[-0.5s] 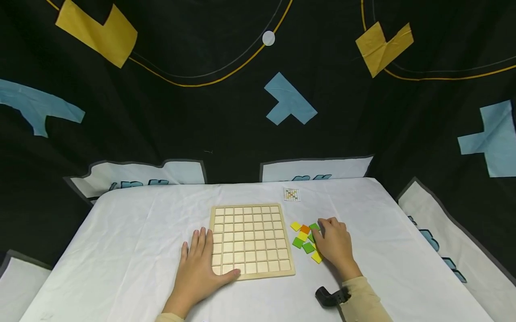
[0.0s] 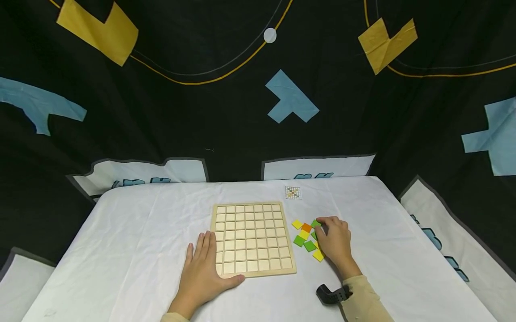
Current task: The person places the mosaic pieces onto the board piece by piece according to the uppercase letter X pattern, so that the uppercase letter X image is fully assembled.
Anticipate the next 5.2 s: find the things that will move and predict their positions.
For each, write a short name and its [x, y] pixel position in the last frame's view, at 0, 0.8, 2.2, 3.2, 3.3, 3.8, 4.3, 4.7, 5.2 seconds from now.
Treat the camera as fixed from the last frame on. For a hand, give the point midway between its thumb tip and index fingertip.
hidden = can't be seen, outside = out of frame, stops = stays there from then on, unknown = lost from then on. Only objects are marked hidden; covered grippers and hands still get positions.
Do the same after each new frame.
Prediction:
green square tile: [315, 224] [311, 220] [231, 216] stops
green square tile: [314, 235] [314, 235] [314, 235] [314, 235] [314, 235] [314, 235] [315, 235] [317, 229] [288, 223]
right hand: [309, 222] [305, 217] [226, 213] [236, 213] [244, 214] [288, 221] [308, 231] [308, 227] [280, 220]

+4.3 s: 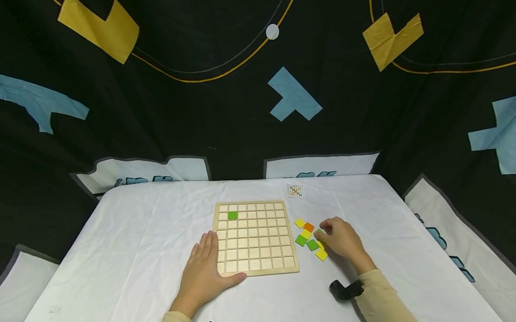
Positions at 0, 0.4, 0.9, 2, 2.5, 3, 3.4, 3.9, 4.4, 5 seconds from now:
green square tile: [318, 233] [320, 228] [290, 222] [241, 222] stops
right hand: [311, 230] [310, 226] [282, 219] [234, 219] [236, 222] [252, 224] [290, 221] [304, 226] [304, 227] [299, 220]

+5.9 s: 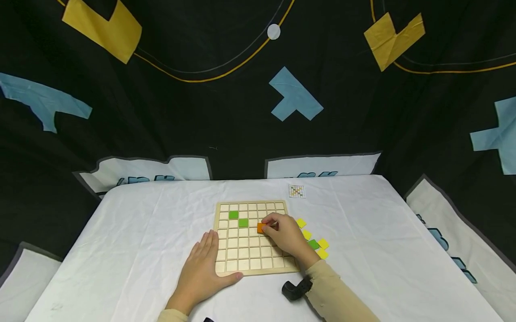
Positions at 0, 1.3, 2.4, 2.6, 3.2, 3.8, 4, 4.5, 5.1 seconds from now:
green square tile: hidden hidden [299, 234] [287, 234] [266, 237] stops
right hand: [256, 225] [275, 232] [289, 233] [278, 233] [257, 237] [257, 238] [257, 238] [262, 241] [304, 240]

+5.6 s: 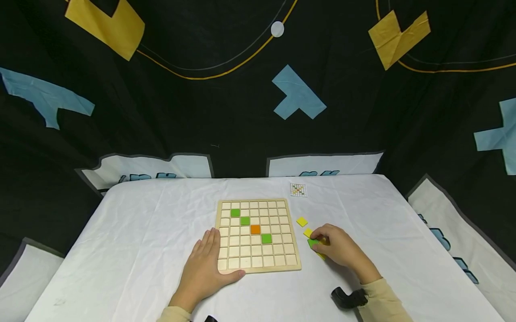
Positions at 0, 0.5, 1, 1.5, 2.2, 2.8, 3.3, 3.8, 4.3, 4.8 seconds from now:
green square tile: [313, 243] [312, 243] [301, 239] [278, 245] stops
yellow square tile: [302, 222] [302, 222] [302, 222] [302, 222] [302, 222] [302, 222] [302, 222] [302, 220] [290, 211] [273, 211]
right hand: [303, 241] [302, 242] [292, 238] [270, 243] [270, 247] [272, 250] [291, 226] [295, 221] [285, 210] [267, 209]

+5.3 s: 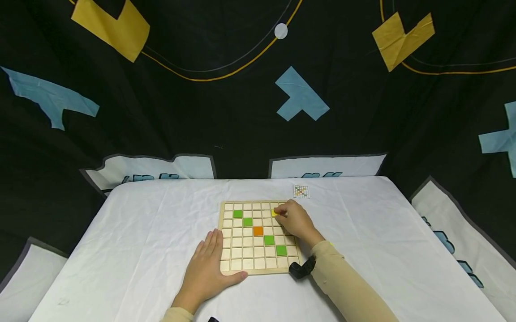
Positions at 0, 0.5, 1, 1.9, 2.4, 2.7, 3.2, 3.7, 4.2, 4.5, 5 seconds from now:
yellow square tile: hidden hidden [311, 232] [287, 220] [268, 219] stops
yellow square tile: [328, 245] [328, 245] [328, 245] [328, 245] [328, 245] [328, 245] [328, 245] [328, 245] [327, 245] [328, 244] [306, 232]
right hand: [268, 213] [286, 215] [303, 229] [280, 219] [261, 217] [259, 219] [263, 222] [293, 230] [317, 240] [319, 241] [298, 229]

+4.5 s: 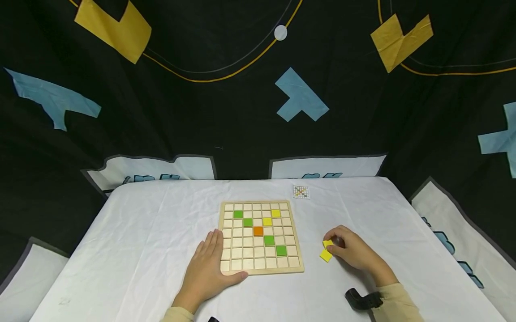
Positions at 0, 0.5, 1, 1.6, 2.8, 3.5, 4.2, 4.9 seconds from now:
yellow square tile: [328, 244] [306, 232] [267, 230] [248, 240] [248, 241] [248, 241] [248, 241] hidden
yellow square tile: [326, 256] [326, 256] [326, 256] [326, 256] hidden [325, 253] [284, 238] [239, 250]
right hand: [319, 241] [298, 230] [261, 228] [241, 237] [281, 244] [317, 253] [276, 236] [232, 249]

